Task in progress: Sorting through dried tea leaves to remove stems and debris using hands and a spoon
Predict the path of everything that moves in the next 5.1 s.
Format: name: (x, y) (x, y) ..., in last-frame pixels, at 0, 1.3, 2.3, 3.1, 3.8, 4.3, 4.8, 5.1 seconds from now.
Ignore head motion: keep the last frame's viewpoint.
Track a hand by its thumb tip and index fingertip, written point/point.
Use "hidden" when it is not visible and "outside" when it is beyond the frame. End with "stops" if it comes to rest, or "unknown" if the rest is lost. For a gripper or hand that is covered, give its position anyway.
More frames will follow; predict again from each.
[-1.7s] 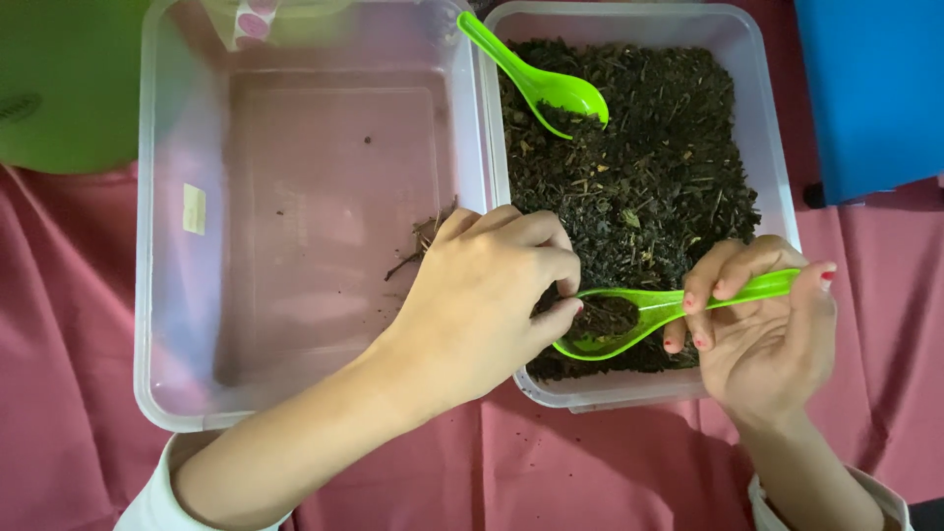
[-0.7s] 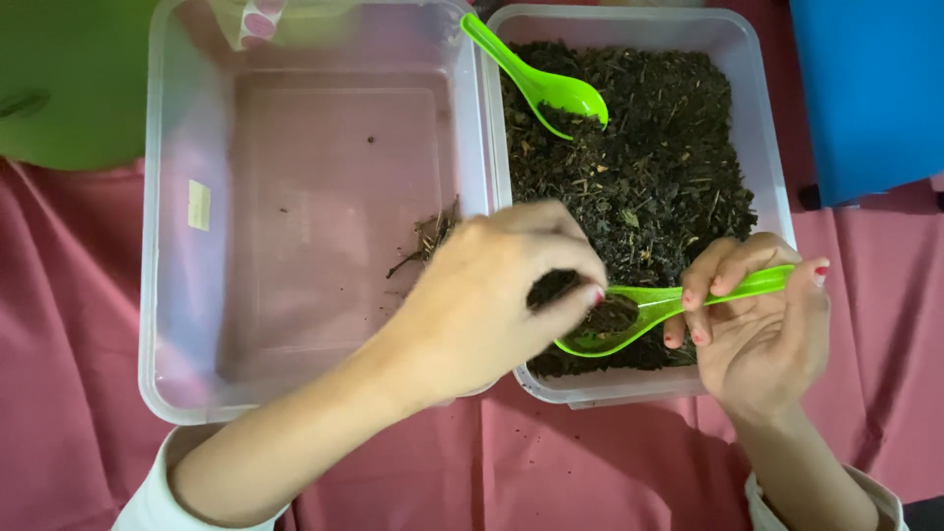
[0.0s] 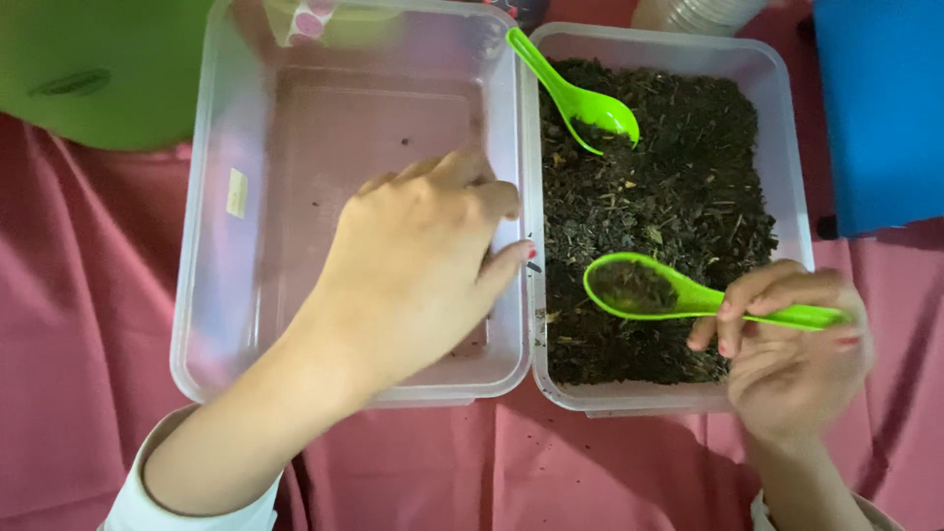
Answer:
green plastic soup spoon: (687, 298) (781, 194) (772, 257) (765, 328) (757, 243) (843, 202) (828, 267) (807, 284)
left hand: (527, 254)/(501, 232) (653, 362)/(652, 257) (667, 353)/(651, 244) (669, 352)/(652, 240) (670, 350)/(648, 241) (663, 343)/(651, 241) (670, 341)/(650, 233) (668, 341)/(650, 233)
right hand: (851, 333)/(759, 308) (822, 227)/(787, 202) (839, 246)/(770, 250) (885, 456)/(805, 385) (800, 253)/(779, 259) (925, 281)/(871, 257) (891, 268)/(896, 219) (841, 292)/(807, 227)

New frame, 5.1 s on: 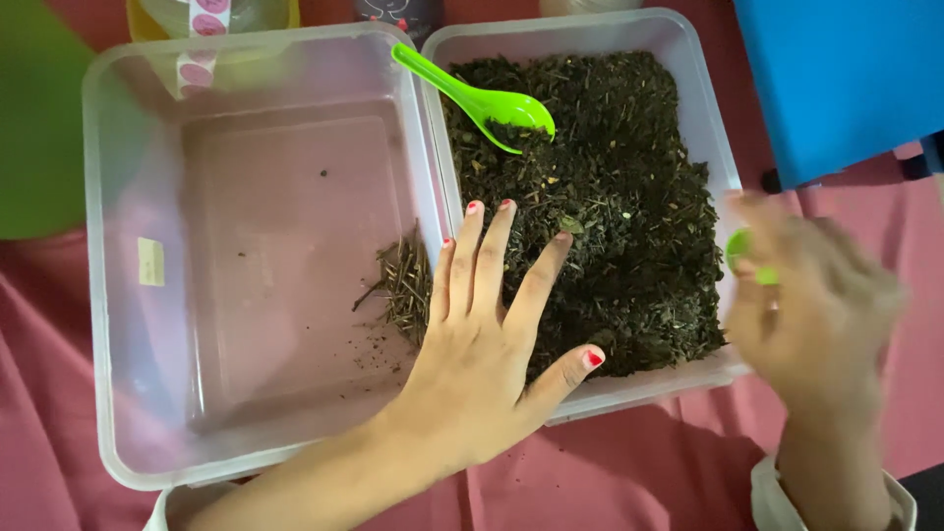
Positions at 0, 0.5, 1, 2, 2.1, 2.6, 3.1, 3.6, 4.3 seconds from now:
green plastic soup spoon: (742, 255) (698, 245) (712, 224) (701, 209) (692, 203) (727, 215) (740, 214) (718, 239) (632, 314)
left hand: (596, 347)/(564, 237) (596, 355)/(566, 239) (596, 356)/(566, 240) (597, 356)/(561, 237) (596, 356)/(564, 239) (597, 358)/(565, 239) (597, 358)/(566, 239) (595, 350)/(576, 241) (556, 314)/(558, 321)
right hand: (776, 257)/(730, 197) (746, 194)/(723, 201) (796, 189)/(772, 199) (708, 264)/(636, 257) (690, 277)/(641, 257) (787, 172)/(771, 192) (835, 177)/(816, 198) (802, 205)/(789, 222) (701, 275)/(680, 297)

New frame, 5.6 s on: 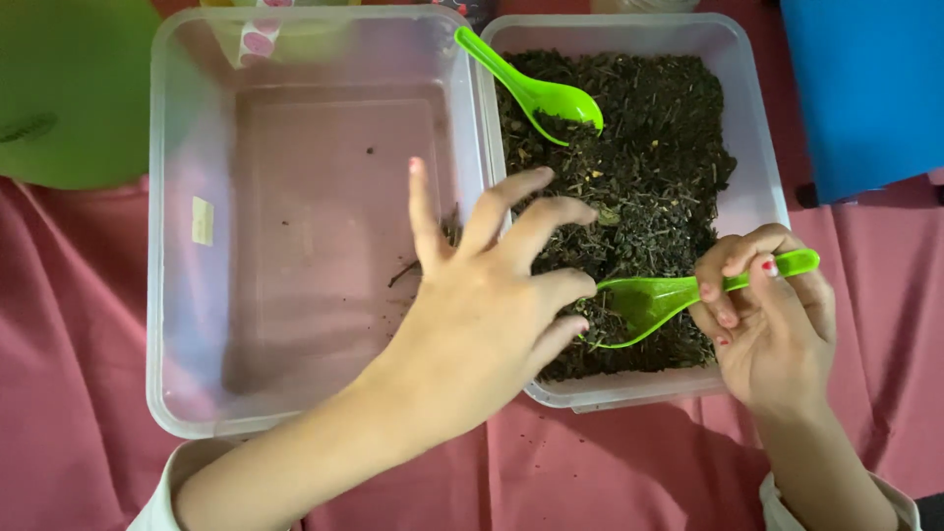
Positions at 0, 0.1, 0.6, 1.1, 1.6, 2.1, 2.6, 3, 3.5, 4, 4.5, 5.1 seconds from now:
green plastic soup spoon: (674, 294) (676, 295) (672, 296) (673, 294) (673, 293) (676, 277) (742, 224) (798, 151) (735, 159) (780, 169) (727, 163) (778, 211)
left hand: (580, 332)/(581, 314) (580, 344)/(572, 314) (572, 319)/(554, 334) (517, 301)/(526, 311) (439, 251)/(414, 269) (565, 309)/(576, 262) (539, 283)/(569, 264) (588, 319)/(597, 317) (590, 337)/(602, 312) (594, 329)/(610, 300) stops
right hand: (748, 259)/(731, 277) (755, 260)/(737, 277) (751, 259)/(734, 277) (751, 257)/(733, 277) (752, 260)/(732, 277) (741, 292)/(720, 310) (780, 316)/(771, 269) (823, 209)/(796, 181) (764, 217)/(744, 176) (799, 218)/(777, 197) (746, 219)/(722, 185) (847, 175)/(791, 206)

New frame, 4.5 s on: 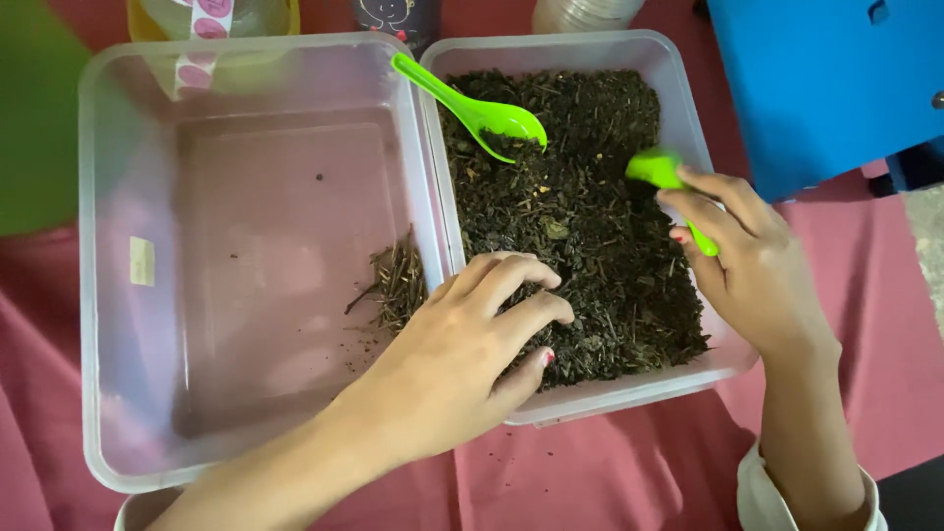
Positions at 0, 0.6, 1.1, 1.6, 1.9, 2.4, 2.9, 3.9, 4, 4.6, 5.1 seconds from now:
green plastic soup spoon: (667, 177) (718, 220) (722, 201) (713, 212) (695, 208) (699, 203) (696, 211) (536, 282) (535, 277) (571, 272) (586, 158)
left hand: (546, 350)/(562, 322) (546, 352)/(560, 322) (541, 353)/(555, 324) (541, 353)/(556, 319) (539, 355)/(553, 324) (539, 357)/(554, 324) (537, 350)/(555, 313) (466, 306)/(498, 200) (460, 307)/(490, 192) (479, 332)/(502, 227) (513, 330)/(508, 232)
right hand: (689, 229)/(664, 199) (775, 185)/(730, 215) (793, 190)/(731, 207) (779, 221)/(737, 212) (742, 230)/(701, 226) (740, 231)/(704, 224) (744, 233)/(704, 216) (575, 334)/(540, 324) (573, 330)/(541, 322) (596, 319)/(579, 301) (633, 197)/(592, 171)

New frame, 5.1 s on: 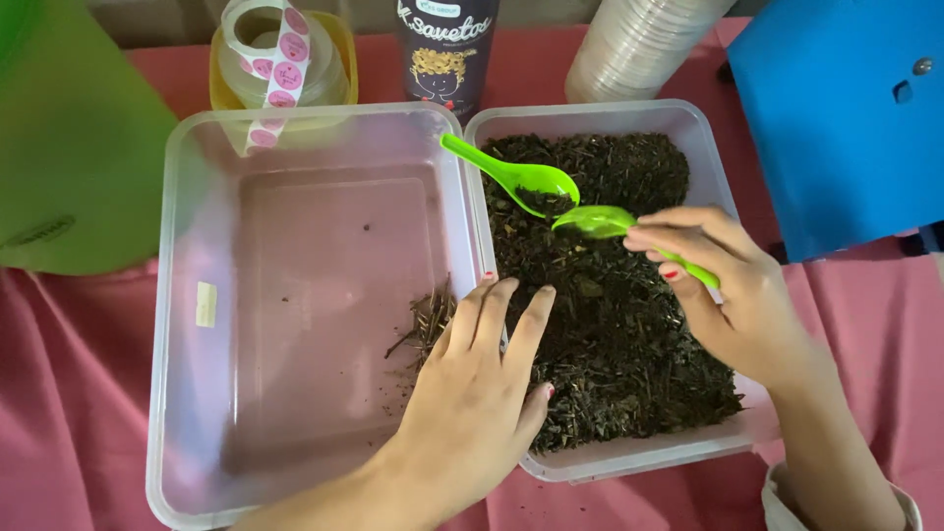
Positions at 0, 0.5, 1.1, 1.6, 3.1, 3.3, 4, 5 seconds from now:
green plastic soup spoon: (624, 226) (618, 306) (686, 159) (674, 166) (680, 192) (676, 211) (626, 304) (663, 258)
left hand: (549, 385)/(548, 292) (556, 399)/(549, 296) (561, 397)/(553, 302) (564, 395)/(553, 302) (548, 381)/(540, 280) (537, 375)/(542, 280) (527, 384)/(543, 283) (529, 387)/(556, 293)
right hand: (671, 266)/(629, 237) (641, 359)/(619, 335) (721, 220)/(691, 171) (687, 233)/(668, 182) (722, 212)/(690, 183) (712, 221)/(679, 200) (652, 308)/(639, 295) (683, 250)/(674, 244)

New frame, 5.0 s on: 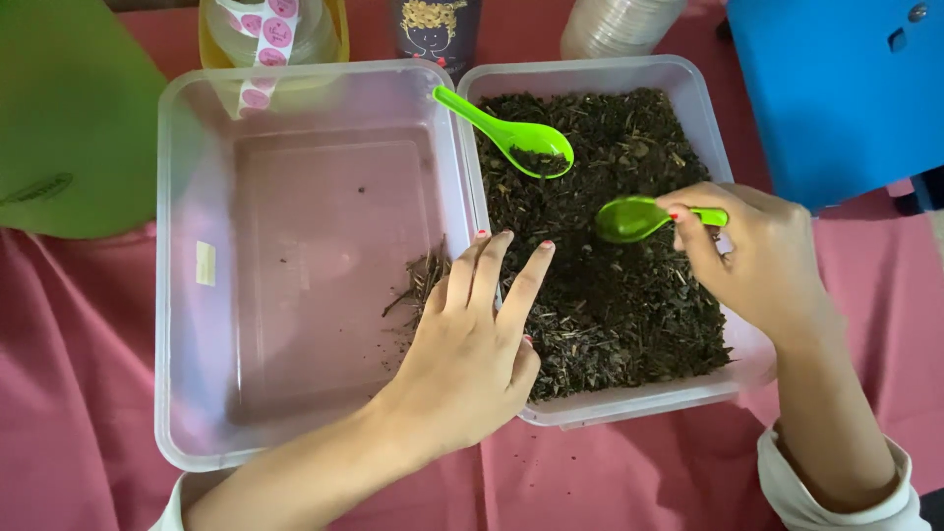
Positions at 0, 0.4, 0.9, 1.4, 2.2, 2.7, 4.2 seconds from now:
green plastic soup spoon: (655, 217) (650, 226) (588, 236) (630, 233) (593, 249) (620, 259) (652, 249)
left hand: (522, 341)/(547, 248) (524, 345)/(529, 243) (525, 338)/(523, 258) (531, 338)/(519, 257) (538, 343)/(523, 264) (547, 347)/(533, 264) (558, 338)/(556, 250)
right hand: (675, 208)/(666, 203) (696, 253)/(657, 247) (634, 302)/(594, 245) (645, 265)/(635, 252) (624, 267)/(600, 254) (657, 222)/(620, 255) (729, 203)/(671, 232)

